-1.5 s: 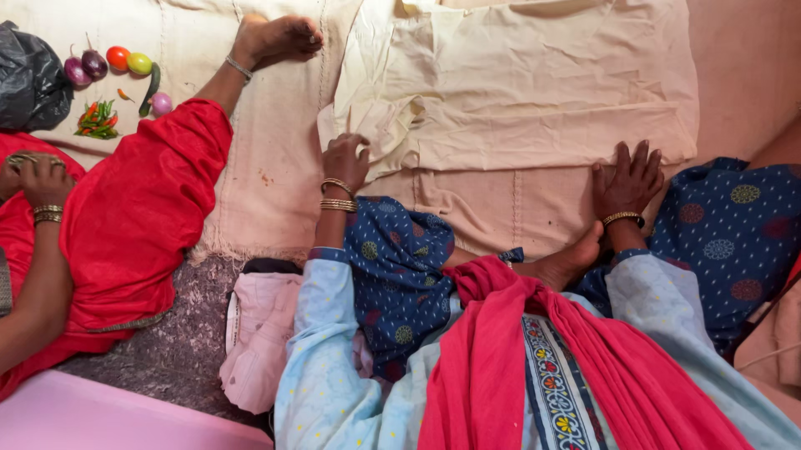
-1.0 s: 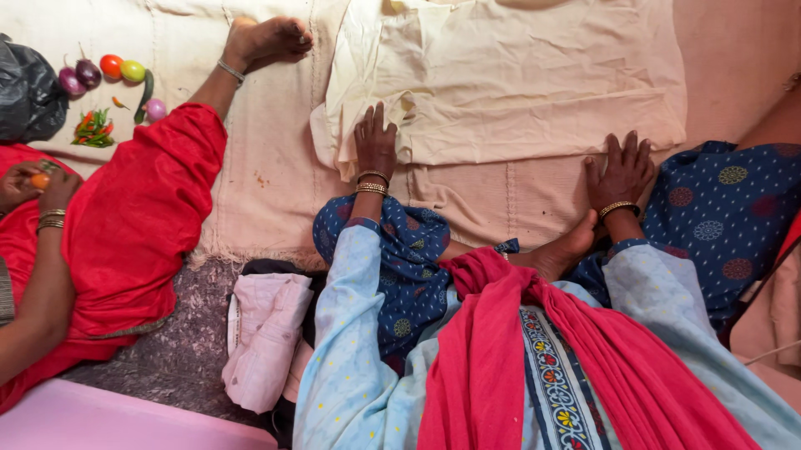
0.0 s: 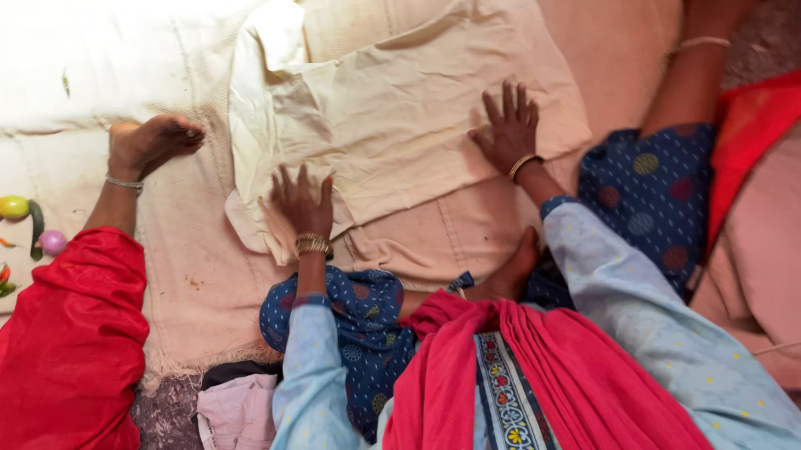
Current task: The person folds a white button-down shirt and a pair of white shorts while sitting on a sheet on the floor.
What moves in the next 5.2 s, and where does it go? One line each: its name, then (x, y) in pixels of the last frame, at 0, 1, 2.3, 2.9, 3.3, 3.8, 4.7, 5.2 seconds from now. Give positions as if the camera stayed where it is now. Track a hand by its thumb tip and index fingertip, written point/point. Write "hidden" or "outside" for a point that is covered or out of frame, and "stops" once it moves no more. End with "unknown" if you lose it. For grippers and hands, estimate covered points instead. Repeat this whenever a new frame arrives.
cream button-down shirt with black buttons: (407, 125) (391, 145) (407, 167) (419, 152) (420, 151) (406, 163) (335, 204) (331, 186)
left hand: (183, 118)/(200, 107) (310, 206)/(300, 198) (175, 109)/(192, 121) (166, 96)/(168, 111) (333, 186)/(295, 169) (387, 217)/(344, 181) (188, 138)/(206, 147) unknown
right hand: (471, 135)/(487, 94) (514, 111)/(506, 108) (500, 192)/(497, 184) (501, 192)/(499, 187) (500, 187)/(499, 182) (518, 126)/(557, 97) (369, 147)/(383, 120) (383, 183)/(410, 155)

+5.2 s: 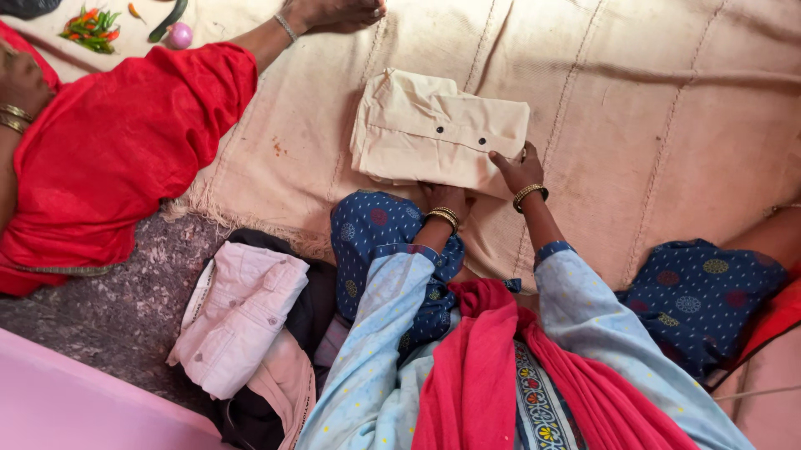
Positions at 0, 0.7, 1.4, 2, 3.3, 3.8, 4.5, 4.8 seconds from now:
cream button-down shirt with black buttons: (441, 131) (574, 177) (597, 182) (575, 182) (574, 187) (580, 189) (583, 179) (596, 179)
right hand: (491, 155)/(525, 146) (626, 205)/(633, 206) (657, 205)/(690, 197) (614, 183)/(653, 162) (609, 192)/(653, 179) (584, 188)/(627, 169) (620, 182)/(668, 172) (634, 197)/(679, 189)

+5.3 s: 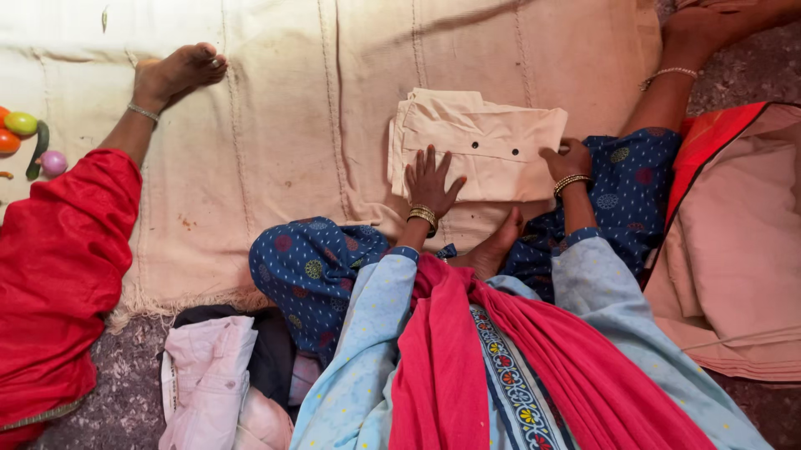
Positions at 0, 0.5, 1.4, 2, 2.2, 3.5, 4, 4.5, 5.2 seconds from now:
cream button-down shirt with black buttons: (476, 148) (440, 144) (433, 143) (451, 118) (462, 97) (476, 184) (463, 182) (461, 195) (452, 193)
left hand: (189, 42)/(220, 39) (194, 45)/(228, 40) (185, 24)/(222, 19) (208, 49)/(213, 63) (215, 61)/(217, 74) (213, 81)/(216, 93) (248, 54)/(250, 73) (240, 89)/(239, 100) (408, 168)/(400, 168)
right hand: (535, 147)/(557, 138) (470, 160)/(488, 148) (437, 154)/(452, 122) (460, 147)/(469, 125) (484, 153)/(475, 122) (497, 185)/(532, 162) (508, 171)/(525, 155) (462, 186)/(490, 158) (488, 173)/(496, 164)

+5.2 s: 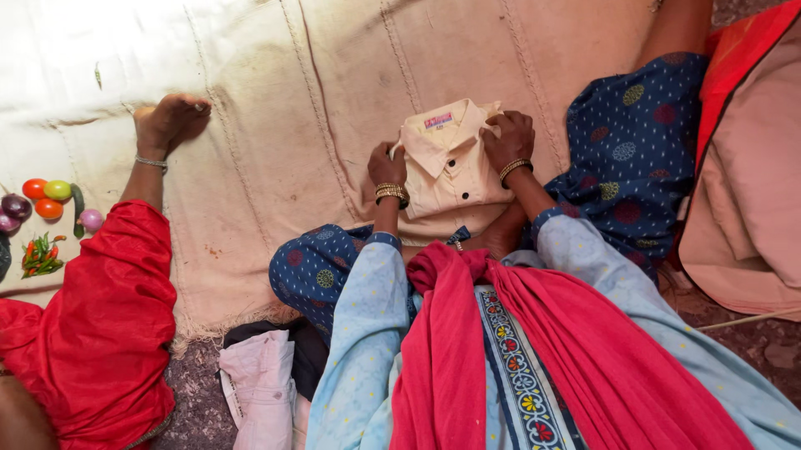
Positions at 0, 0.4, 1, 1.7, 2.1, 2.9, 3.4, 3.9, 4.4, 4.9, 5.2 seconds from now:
cream button-down shirt with black buttons: (451, 160) (457, 142) (456, 144) (457, 143) (460, 150) (456, 137) (463, 144) (453, 146) (457, 148) (456, 134) (460, 143)
left hand: (401, 143)/(393, 144) (411, 121)/(393, 108) (447, 140)/(422, 114) (442, 159)/(415, 136) (460, 146)/(430, 118) (455, 122)/(430, 96) (463, 139)/(448, 113) (464, 151)/(445, 124) (453, 151)/(428, 126) (426, 150)/(399, 148) (438, 152)/(422, 143)
right hand: (484, 131)/(492, 120) (501, 113)/(527, 86) (453, 134)/(475, 98) (470, 154)/(498, 123) (461, 146)/(491, 111) (472, 118)/(506, 81) (475, 143)/(482, 116) (482, 127)/(499, 92) (461, 148)/(471, 114) (488, 135)/(515, 116) (484, 154)/(491, 138)

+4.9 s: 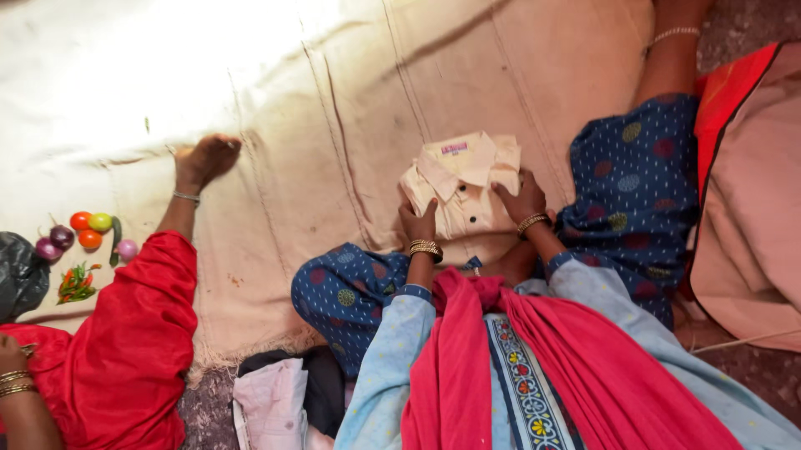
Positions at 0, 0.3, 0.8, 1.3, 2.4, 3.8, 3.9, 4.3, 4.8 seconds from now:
cream button-down shirt with black buttons: (463, 185) (465, 190) (491, 151) (741, 226) stops
pale lilac shirt with chest pockets: (272, 406) (272, 406) (272, 406) (272, 406) (272, 406) (265, 445) (251, 431) (241, 200) (427, 172)
left hand: (435, 199)/(410, 198) (447, 202)/(432, 194) (519, 171)/(511, 149) outside (446, 246)/(441, 235) (224, 160)/(252, 137) (218, 167)/(245, 144) (239, 202)/(222, 180) (428, 213)/(384, 199)
right hand: (493, 186)/(518, 169) (490, 204)/(497, 190) (589, 185)/(607, 164) outside (581, 196)/(596, 179) (500, 234)/(498, 221) stops

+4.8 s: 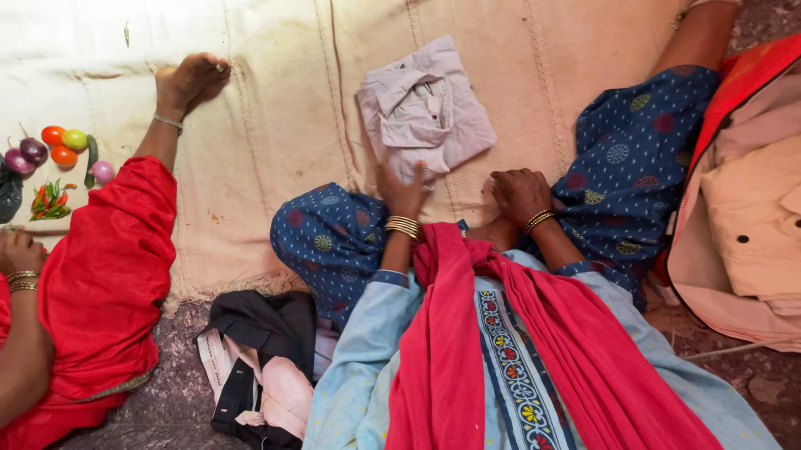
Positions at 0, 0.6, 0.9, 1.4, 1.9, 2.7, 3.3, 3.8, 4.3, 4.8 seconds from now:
pale lilac shirt with chest pockets: (425, 112) (417, 110) (404, 120) (468, 156) (473, 156) (440, 83) (432, 90) (462, 132) (466, 173) (479, 206)
left hand: (422, 158)/(376, 138) (400, 160)/(390, 139) (362, 171)/(376, 161) (446, 197)/(465, 195) (402, 169)/(416, 165) (217, 72)/(255, 49) (175, 74)/(214, 35) (182, 79)/(217, 43) (186, 70)/(215, 39) (210, 77)/(223, 73)
right hand: (494, 190)/(493, 177) (500, 188)/(497, 174) (488, 184)/(499, 155) (483, 200)/(488, 178) (510, 180)/(505, 177) (488, 144)/(517, 111) (495, 145)/(503, 142) (481, 175)/(486, 155) (498, 193)/(490, 160) (564, 203)/(523, 180)

